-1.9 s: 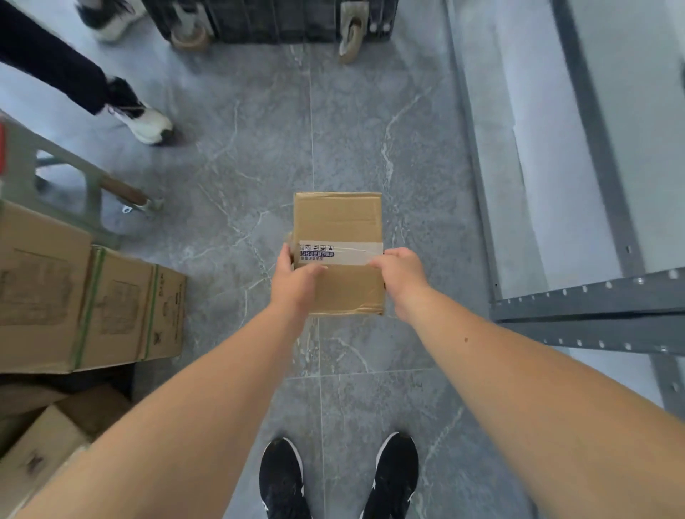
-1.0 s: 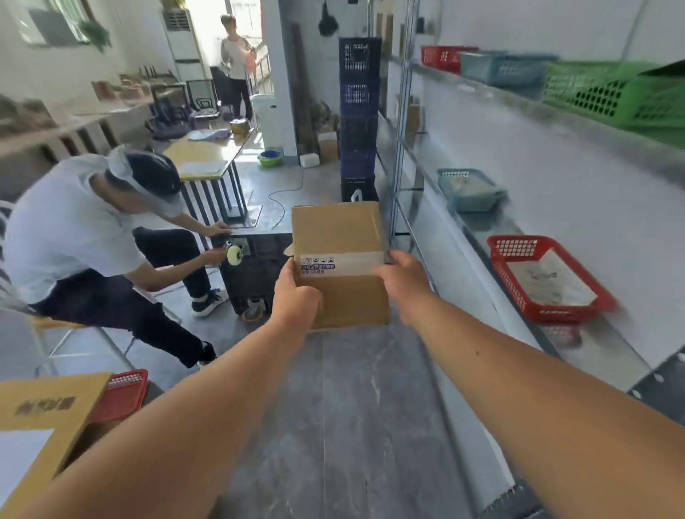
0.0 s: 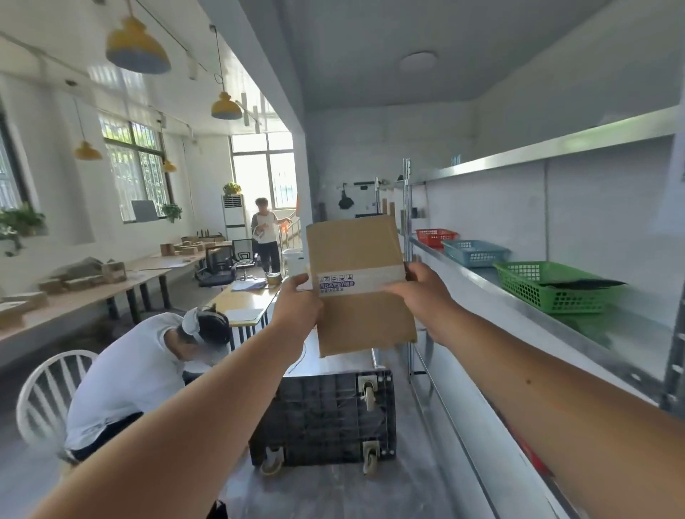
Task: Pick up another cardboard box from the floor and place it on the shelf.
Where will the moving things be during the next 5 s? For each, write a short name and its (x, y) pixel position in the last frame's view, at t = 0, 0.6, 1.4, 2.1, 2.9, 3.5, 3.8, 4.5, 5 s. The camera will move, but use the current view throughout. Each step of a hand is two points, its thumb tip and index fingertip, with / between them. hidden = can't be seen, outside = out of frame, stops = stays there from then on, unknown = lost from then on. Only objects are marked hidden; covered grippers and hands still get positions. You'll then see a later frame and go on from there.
small cardboard box with labels: (360, 285) (355, 232) (355, 244) (364, 241) (367, 263) (365, 257) (362, 249) (353, 236) (343, 234)
left hand: (310, 316)/(310, 279) (312, 258)/(321, 230) (279, 229)/(306, 239) (310, 219)/(325, 233) (320, 228)/(335, 243) (302, 221)/(331, 240) (323, 241)/(322, 242) (314, 260)/(316, 227) (306, 228)/(304, 228)
right hand: (378, 285)/(385, 271) (384, 228)/(394, 218) (428, 177)/(404, 219) (424, 192)/(397, 217) (427, 205)/(401, 235) (404, 231)/(388, 229) (404, 243)/(392, 228) (388, 266)/(391, 222) (372, 268)/(382, 225)

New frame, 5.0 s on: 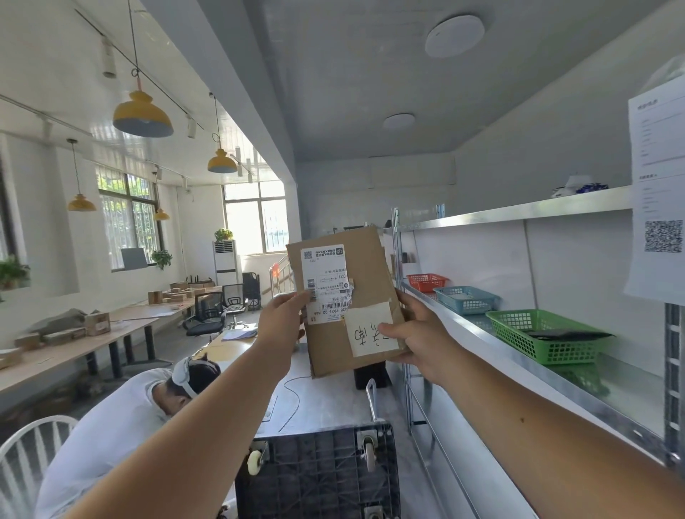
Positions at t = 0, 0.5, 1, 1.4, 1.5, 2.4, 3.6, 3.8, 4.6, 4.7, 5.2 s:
small cardboard box with labels: (346, 301) (335, 309) (332, 292) (326, 285) (322, 286) (348, 302) (378, 277) (367, 270) (343, 289) (363, 297) (511, 322)
left hand: (311, 297)/(308, 295) (294, 274)/(275, 272) (258, 287)/(268, 302) (255, 313)/(279, 309) (259, 322)/(283, 312) (283, 351)/(253, 279) (316, 303)/(326, 317) (298, 290)/(313, 299) (286, 290)/(317, 297) (305, 294)/(337, 302) (414, 300)/(460, 311)
right hand: (375, 334)/(382, 291) (372, 332)/(379, 292) (367, 311)/(375, 289) (353, 307)/(371, 281) (354, 308)/(373, 280) (389, 300)/(398, 279) (428, 255)/(412, 258) (424, 251)/(397, 261) (405, 269)/(382, 284) (422, 272)/(403, 286) (623, 304)/(581, 313)

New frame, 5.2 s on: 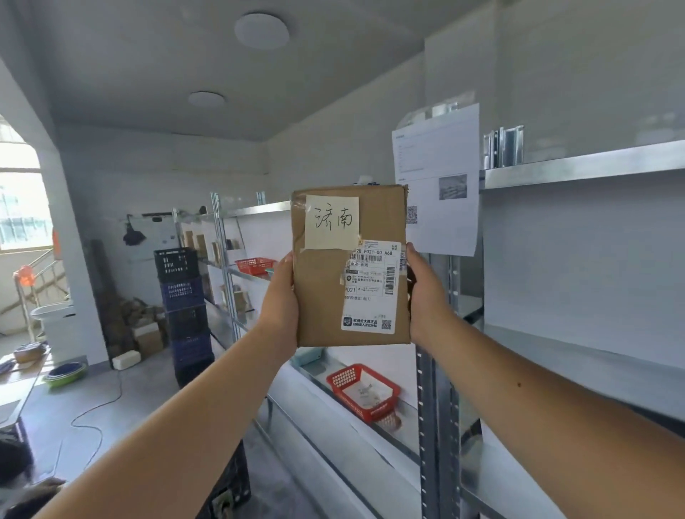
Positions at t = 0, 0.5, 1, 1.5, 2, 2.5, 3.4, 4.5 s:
small cardboard box with labels: (351, 265) (489, 280) (631, 300) outside hidden hidden hidden hidden
left hand: (289, 259)/(321, 263) (422, 260)/(451, 268) (540, 263)/(565, 273) outside outside unknown
right hand: (401, 245)/(383, 256) (559, 263)/(520, 275) outside/(682, 294) outside unknown

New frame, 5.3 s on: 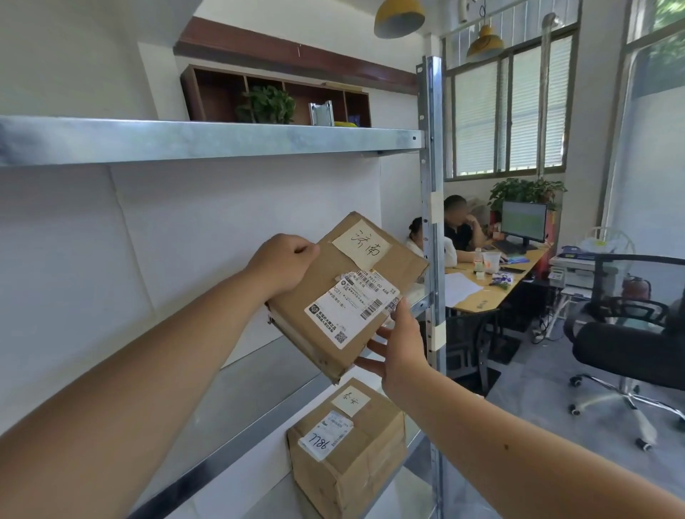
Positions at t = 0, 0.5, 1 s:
small cardboard box with labels: (345, 296) (335, 314) (329, 321)
left hand: (315, 244)/(317, 260) (311, 258)/(312, 261) (334, 280)/(324, 282)
right hand: (398, 296)/(384, 306) (364, 313)/(365, 326) (364, 318)/(356, 331)

